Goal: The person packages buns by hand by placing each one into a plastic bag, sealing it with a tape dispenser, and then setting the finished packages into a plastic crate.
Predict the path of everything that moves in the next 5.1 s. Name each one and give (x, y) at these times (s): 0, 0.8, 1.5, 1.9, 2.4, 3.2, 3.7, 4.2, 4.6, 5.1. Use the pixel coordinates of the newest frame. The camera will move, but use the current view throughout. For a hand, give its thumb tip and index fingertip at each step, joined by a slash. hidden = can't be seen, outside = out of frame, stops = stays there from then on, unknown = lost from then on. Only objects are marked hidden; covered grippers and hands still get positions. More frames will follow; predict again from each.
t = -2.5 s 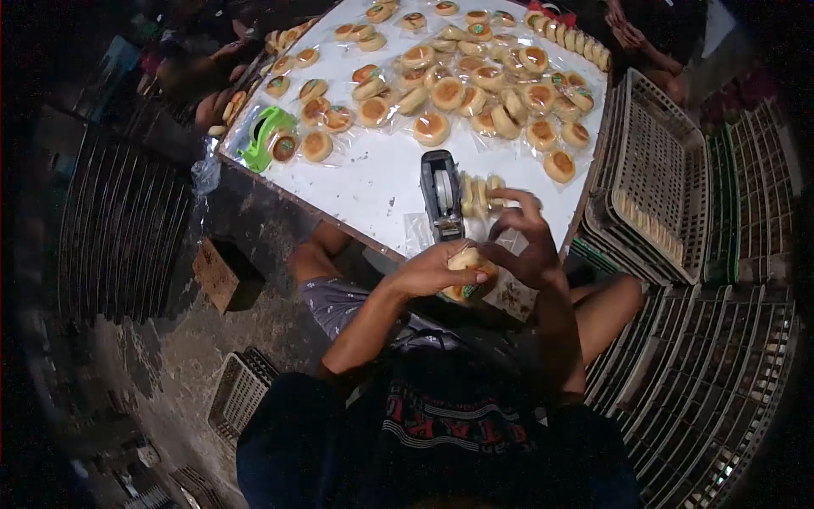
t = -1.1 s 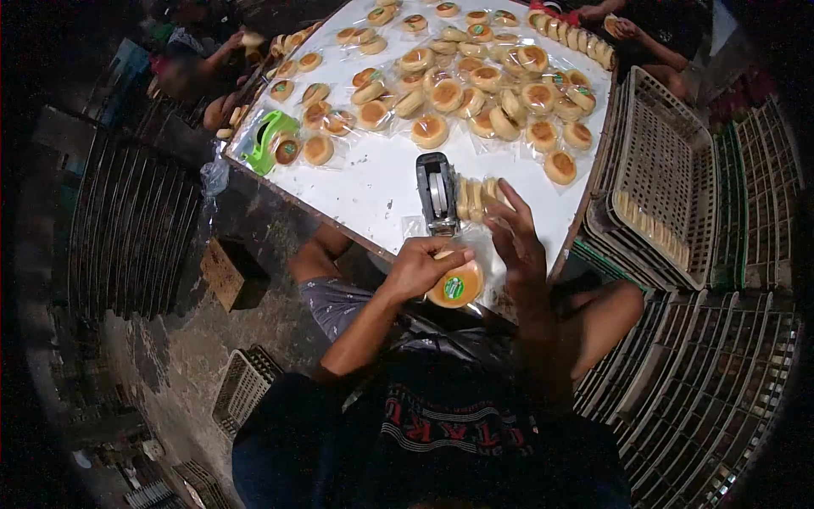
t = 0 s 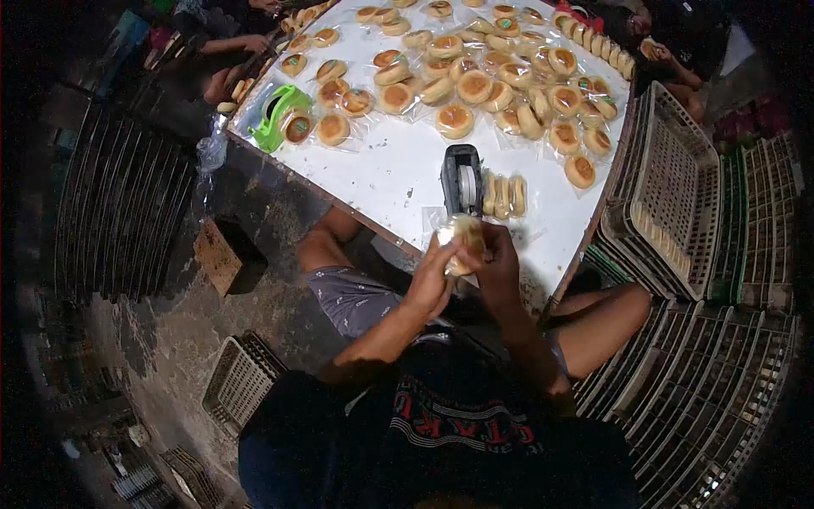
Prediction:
bagged bun: (463, 244) (480, 244) (534, 194) stops
bagged bun: (454, 120) (454, 120) (458, 119) (518, 191) (506, 307) (478, 262) (487, 275) (474, 272) (464, 246) (432, 236)
left hand: (454, 234)/(455, 225) (492, 268)/(492, 236) (462, 142)/(441, 111) (494, 173)/(501, 181) (473, 259)/(495, 252) (481, 226)/(479, 204) (501, 252)/(492, 249) (469, 242)/(466, 246) (457, 237)/(457, 216) (428, 228)/(433, 216)
right hand: (471, 242)/(476, 227) (490, 259)/(507, 252) (525, 207)/(547, 189) (531, 210)/(535, 189) (500, 239)/(511, 251) (483, 244)/(491, 217) (513, 245)/(517, 229) (484, 250)/(488, 249) (458, 258)/(477, 229) (472, 242)/(482, 245)

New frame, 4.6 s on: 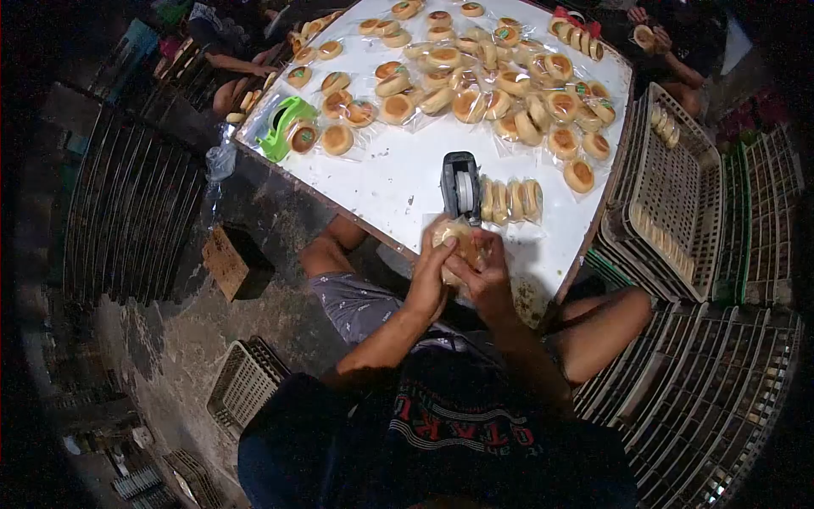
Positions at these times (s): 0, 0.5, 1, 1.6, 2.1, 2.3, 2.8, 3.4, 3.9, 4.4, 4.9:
bagged bun: (458, 248) (427, 239) (476, 257) (546, 199) stops
bagged bun: (538, 111) (538, 111) (538, 111) (537, 111) (546, 198) (486, 224) (483, 281) (472, 258) (487, 263) (483, 280) (451, 251)
left hand: (448, 239)/(451, 219) (422, 231)/(428, 220) (488, 257)/(489, 240) (548, 126)/(528, 117) (524, 147)/(529, 153) (500, 222)/(485, 197) (487, 282)/(499, 257) (468, 219)/(481, 217) (503, 251)/(494, 244) (479, 240)/(480, 239) (438, 237)/(439, 220)
right hand: (452, 260)/(471, 232) (469, 246)/(480, 249) (486, 257)/(505, 243) (538, 211)/(557, 199) (535, 212)/(587, 177) (492, 240)/(520, 202) (501, 225)/(508, 235) (492, 238)/(521, 205) (528, 232)/(530, 211) (500, 249)/(505, 248) (444, 261)/(460, 235)

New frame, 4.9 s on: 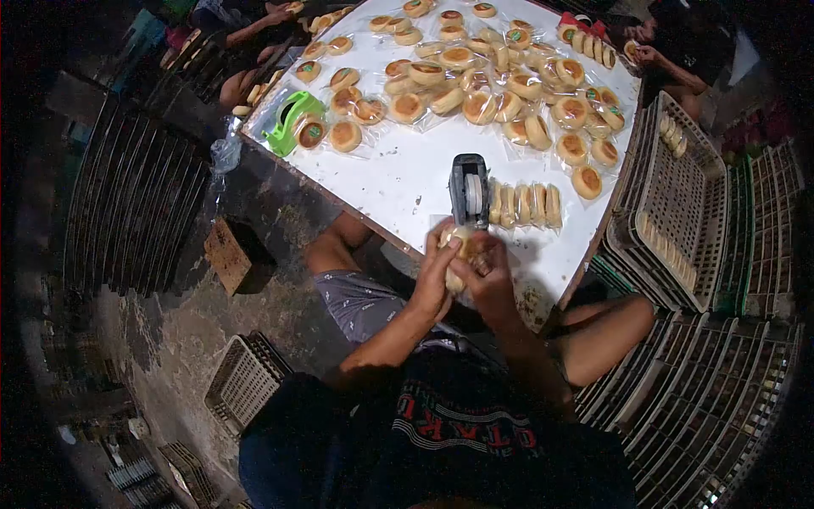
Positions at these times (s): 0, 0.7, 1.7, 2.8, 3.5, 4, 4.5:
bagged bun: (460, 255) (442, 242) (574, 211) (567, 207) stops
bagged bun: (586, 182) (586, 182) (586, 182) (502, 307) (472, 261) (482, 274) (489, 285)
left hand: (448, 240)/(449, 223) (451, 251)/(446, 216) (596, 184)/(589, 168) (487, 268)/(510, 270) (462, 222)/(484, 222) (502, 254)/(496, 249) (497, 250)/(498, 250)
right hand: (454, 264)/(469, 238) (494, 244)/(499, 248) (569, 214)/(586, 207) (517, 251)/(525, 258) (491, 239)/(508, 211) (543, 231)/(543, 201) (512, 249)/(517, 252)

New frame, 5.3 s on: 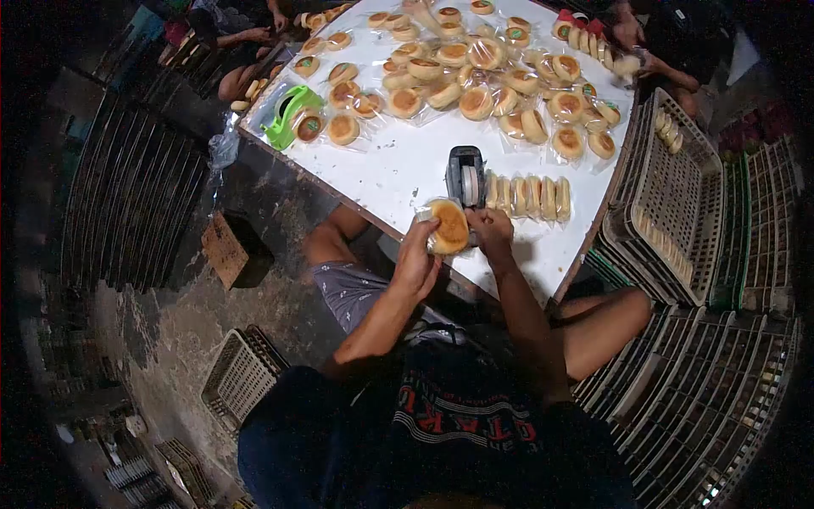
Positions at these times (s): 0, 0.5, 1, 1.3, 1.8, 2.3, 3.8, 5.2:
bagged bun: (445, 227) (458, 235) (503, 228) (574, 199) stops
bagged bun: (533, 126) (533, 126) (533, 126) (534, 126) (533, 185) (487, 265) (473, 265) (433, 224)
left hand: (433, 216)/(444, 213) (465, 244)/(465, 220) (481, 200)/(497, 206) (544, 138)/(523, 143) (537, 191)/(530, 182) (512, 261)/(506, 236) (496, 237)/(490, 236) (426, 218)/(429, 205)
right hand: (468, 213)/(477, 218) (479, 242)/(487, 247) (510, 233)/(521, 212) (574, 205)/(590, 195) (564, 190)/(562, 187) (503, 227)/(519, 213) (506, 236)/(508, 218) (472, 234)/(480, 235)

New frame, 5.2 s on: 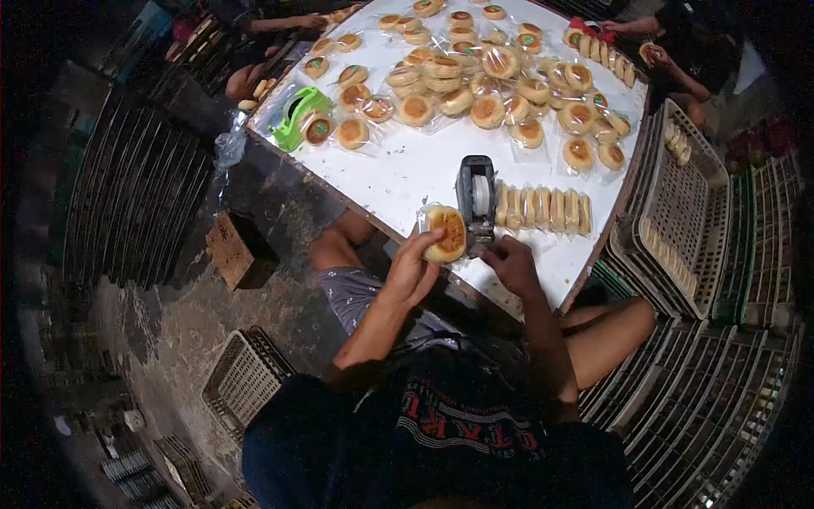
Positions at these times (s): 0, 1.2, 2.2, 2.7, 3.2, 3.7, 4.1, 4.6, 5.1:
bagged bun: (543, 209) (543, 209) (677, 183) (656, 204) stops
bagged bun: (557, 210) (557, 210) (682, 192) (660, 211) stops
bagged bun: (571, 213) (571, 213) (689, 199) (665, 217) stops
bagged bun: (584, 214) (584, 214) (695, 202) (669, 223) stops
bagged bun: (444, 234) (593, 211) (702, 206) (673, 229) stops
bagged bun: (577, 154) (577, 154) (577, 154) (577, 154) (543, 204) (495, 277) (486, 290) (494, 258) (504, 273)
left hand: (438, 231)/(442, 217) (549, 204)/(540, 201) (697, 186)/(681, 180) (556, 243)/(548, 244) (519, 231)/(526, 237) (499, 284)/(498, 260) (494, 295)/(499, 279) (482, 215)/(495, 215) (520, 258)/(513, 236)
right hand: (483, 246)/(490, 247) (583, 211)/(609, 206) (696, 199)/(708, 208) (607, 145)/(621, 129) (574, 219)/(571, 213) (510, 253)/(519, 240) (515, 229)/(518, 220) (531, 234)/(546, 220) (543, 250)/(532, 228)

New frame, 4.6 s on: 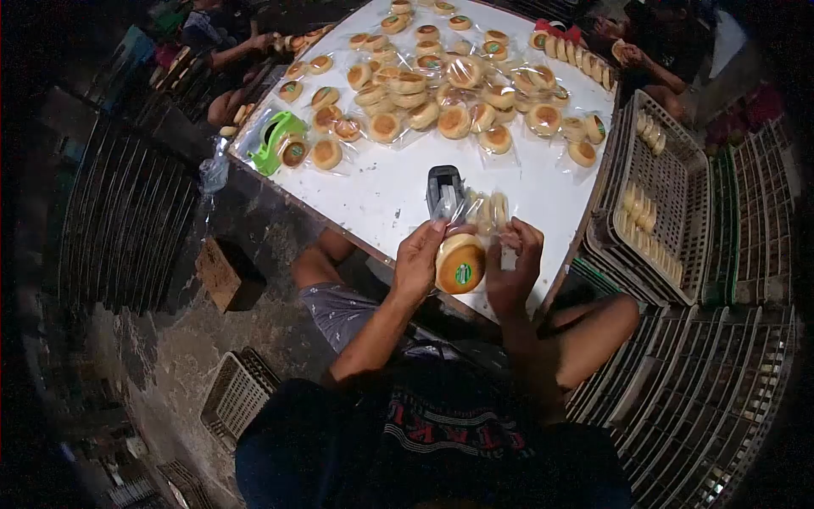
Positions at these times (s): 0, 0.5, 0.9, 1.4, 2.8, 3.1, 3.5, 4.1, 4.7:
bagged bun: (460, 263) (471, 277) (468, 292) (443, 285) (451, 277) (532, 189) (518, 209) stops
bagged bun: (454, 121) (454, 121) (454, 121) (454, 121) (454, 121) (454, 121) (453, 100) (448, 249) (446, 302)
left hand: (441, 222)/(456, 221) (481, 260)/(475, 240) (470, 263)/(469, 266) (445, 272)/(441, 274) (442, 259)/(459, 254) (427, 161)/(436, 162) (468, 133)/(453, 116) (462, 262)/(461, 237) (454, 309)/(465, 286)
right hand: (492, 236)/(506, 221) (503, 250)/(492, 230) (487, 254)/(491, 250) (454, 278)/(454, 263) (456, 278)/(465, 244) (528, 201)/(549, 192) (508, 220)/(528, 210) (457, 265)/(475, 239) (467, 244)/(473, 248)

